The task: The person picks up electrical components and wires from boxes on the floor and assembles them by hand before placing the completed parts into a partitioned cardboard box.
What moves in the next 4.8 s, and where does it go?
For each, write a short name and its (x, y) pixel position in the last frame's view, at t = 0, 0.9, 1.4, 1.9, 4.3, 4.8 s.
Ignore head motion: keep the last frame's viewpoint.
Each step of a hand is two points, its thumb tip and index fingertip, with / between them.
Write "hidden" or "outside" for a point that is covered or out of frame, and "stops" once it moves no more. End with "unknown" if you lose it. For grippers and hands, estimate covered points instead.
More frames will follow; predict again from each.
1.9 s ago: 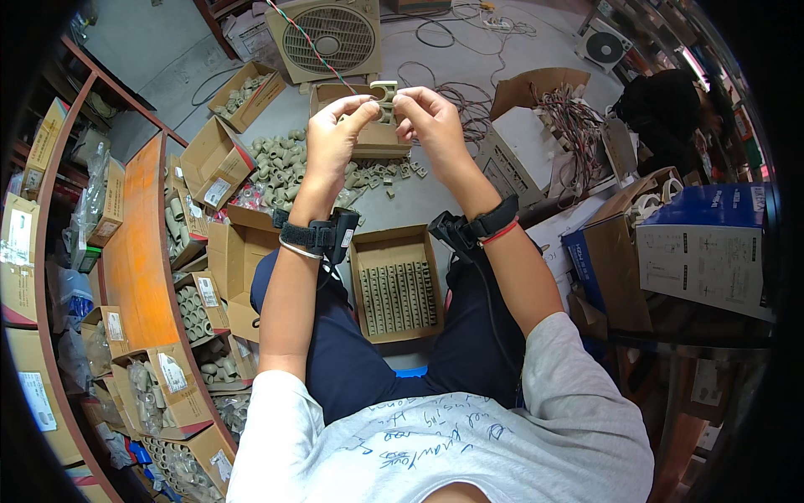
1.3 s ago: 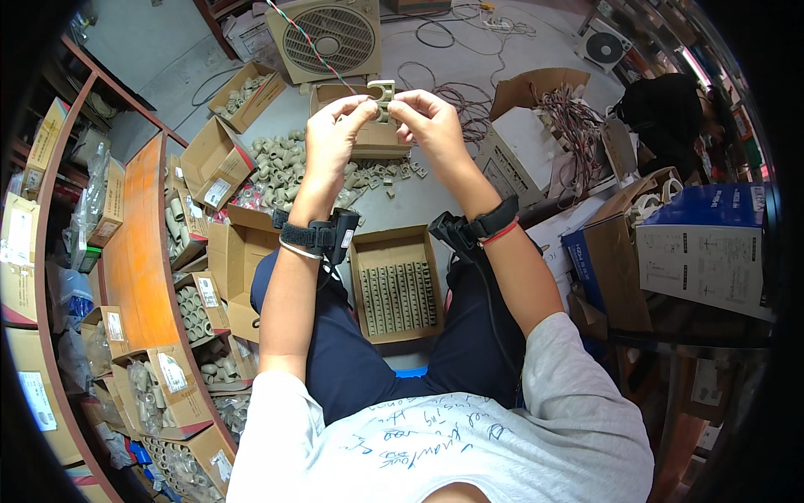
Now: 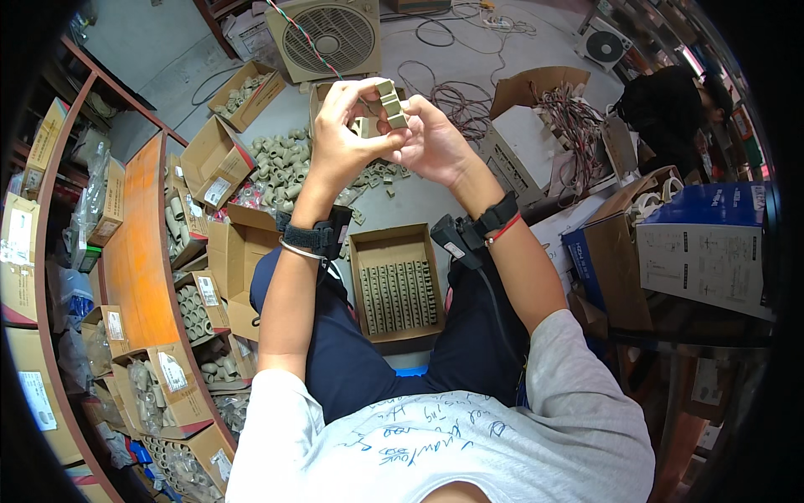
beige interlocking plastic clip pair: (391, 106) (383, 121) (393, 133) (374, 246) (376, 257) (374, 260)
left hand: (405, 134)/(386, 84) (387, 142)/(377, 104) (378, 137)/(359, 100) (283, 104)/(266, 94) unknown
right hand: (403, 101)/(381, 109) (388, 123)/(400, 122) (396, 135)/(407, 133) (377, 247)/(382, 241) (378, 261)/(372, 260) (375, 264)/(371, 263)

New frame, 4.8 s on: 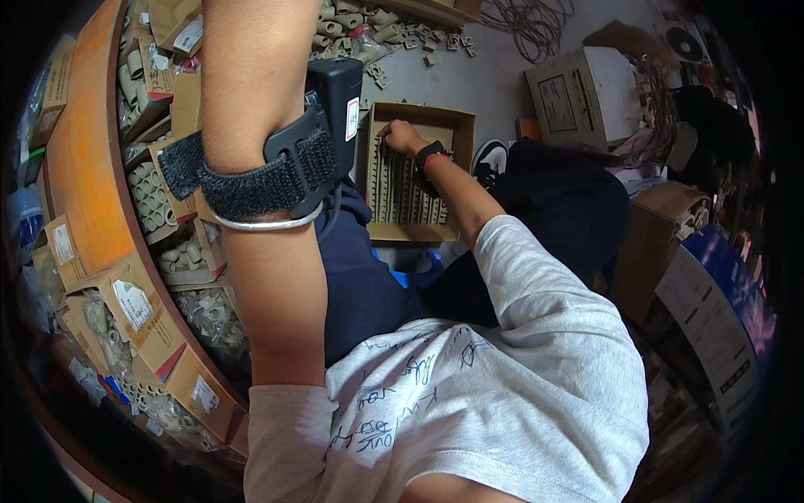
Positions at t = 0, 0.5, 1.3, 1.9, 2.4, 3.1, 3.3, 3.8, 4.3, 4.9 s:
beige U-shaped plastic clip: hidden hidden hidden hidden hidden (374, 77) (377, 72) (391, 48) (415, 11) outside
right hand: (385, 137)/(378, 134) (384, 128)/(382, 127) (375, 85)/(374, 80) (385, 82)/(385, 76) (390, 90)/(390, 83) (377, 94)/(383, 86) (381, 85)/(391, 78) (396, 58)/(412, 54) (414, 25)/(430, 18) outside

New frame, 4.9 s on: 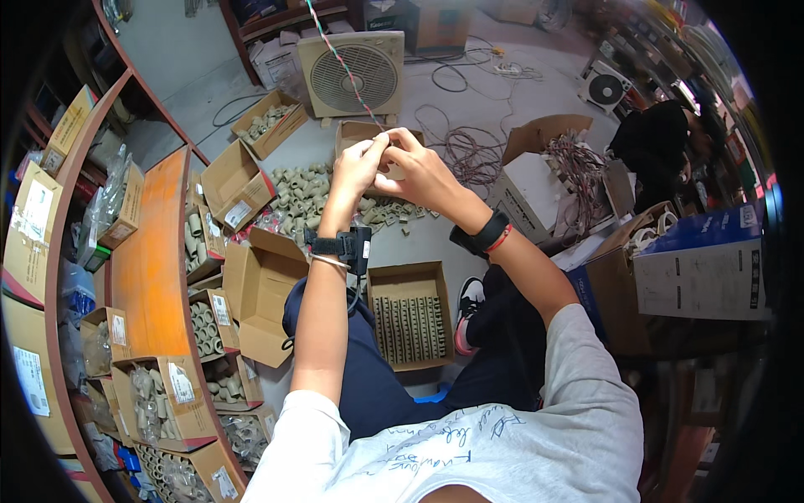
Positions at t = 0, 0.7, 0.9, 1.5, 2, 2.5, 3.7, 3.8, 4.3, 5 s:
beige U-shaped plastic clip: (344, 162) (394, 174) (409, 178) (380, 159) (376, 156) (384, 151) (399, 129) stops
beige U-shaped plastic clip: (387, 163) (430, 154) (421, 153) hidden hidden (405, 152) (418, 134) (423, 136) (417, 134) (412, 139)
left hand: (382, 135)/(389, 154) (413, 138)/(420, 156) (407, 132)/(419, 153) (349, 124)/(374, 139) (353, 124)/(370, 142) (374, 128)/(379, 144) (401, 136)/(393, 131) (396, 134)/(388, 131) stops
right hand: (376, 179)/(384, 158) (421, 159)/(419, 141) (423, 154)/(422, 136) (390, 166)/(393, 166) (387, 161)/(390, 157) (393, 154)/(398, 149) (429, 129)/(424, 121) (428, 129)/(420, 123) (416, 135)/(409, 126) (410, 141)/(408, 130)

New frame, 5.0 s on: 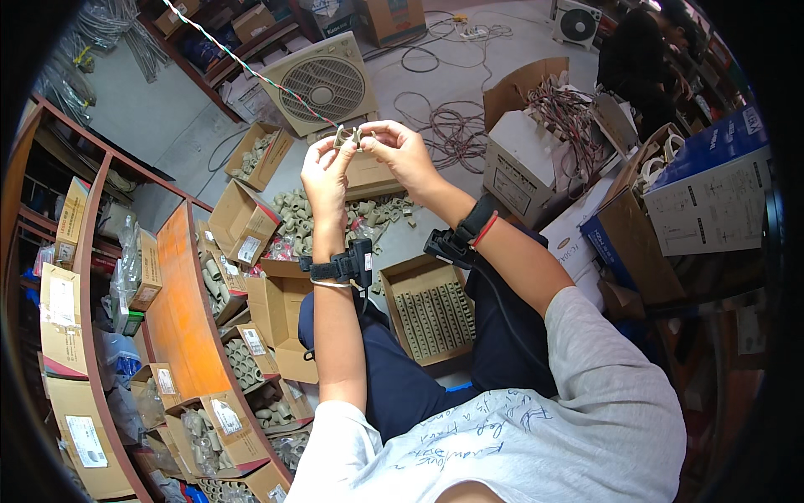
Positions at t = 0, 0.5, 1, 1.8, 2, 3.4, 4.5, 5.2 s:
beige U-shaped plastic clip: (347, 138) (347, 140) (351, 141) (359, 135) (357, 136) (377, 185) (418, 279) hidden
beige U-shaped plastic clip: (366, 140) (365, 146) (370, 152) (373, 147) (371, 148) (387, 203) hidden hidden
left hand: (352, 142)/(339, 138) (354, 146)/(341, 140) (362, 151)/(348, 139) (357, 147)/(359, 146) (363, 148)/(363, 147) (381, 202)/(375, 195) (248, 236)/(254, 209) (236, 231)/(246, 209)
right hand: (363, 143)/(360, 132) (370, 130)/(364, 131) (367, 142)/(364, 140) (373, 133)/(368, 137) (372, 135)/(368, 138) (397, 197)/(396, 191) (418, 284)/(423, 274) (423, 284)/(423, 279)

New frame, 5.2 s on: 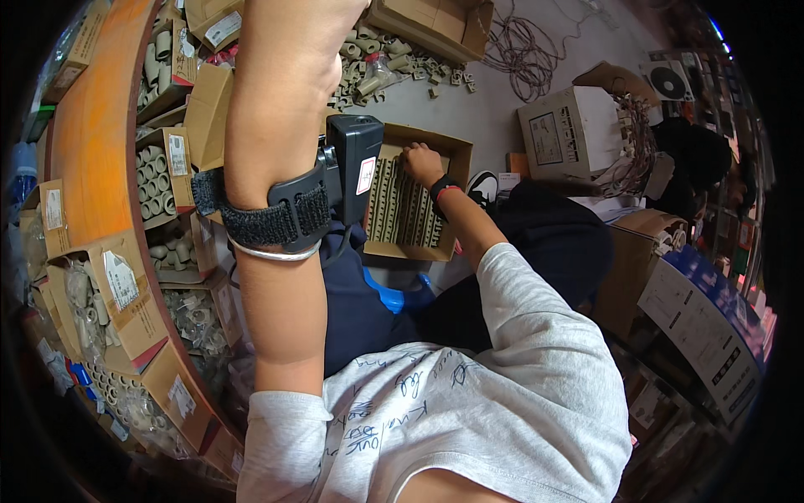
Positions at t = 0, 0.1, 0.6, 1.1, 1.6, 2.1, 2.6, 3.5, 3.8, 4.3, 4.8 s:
beige U-shaped plastic clip: hidden hidden hidden hidden (387, 0) outside outside outside outside outside outside

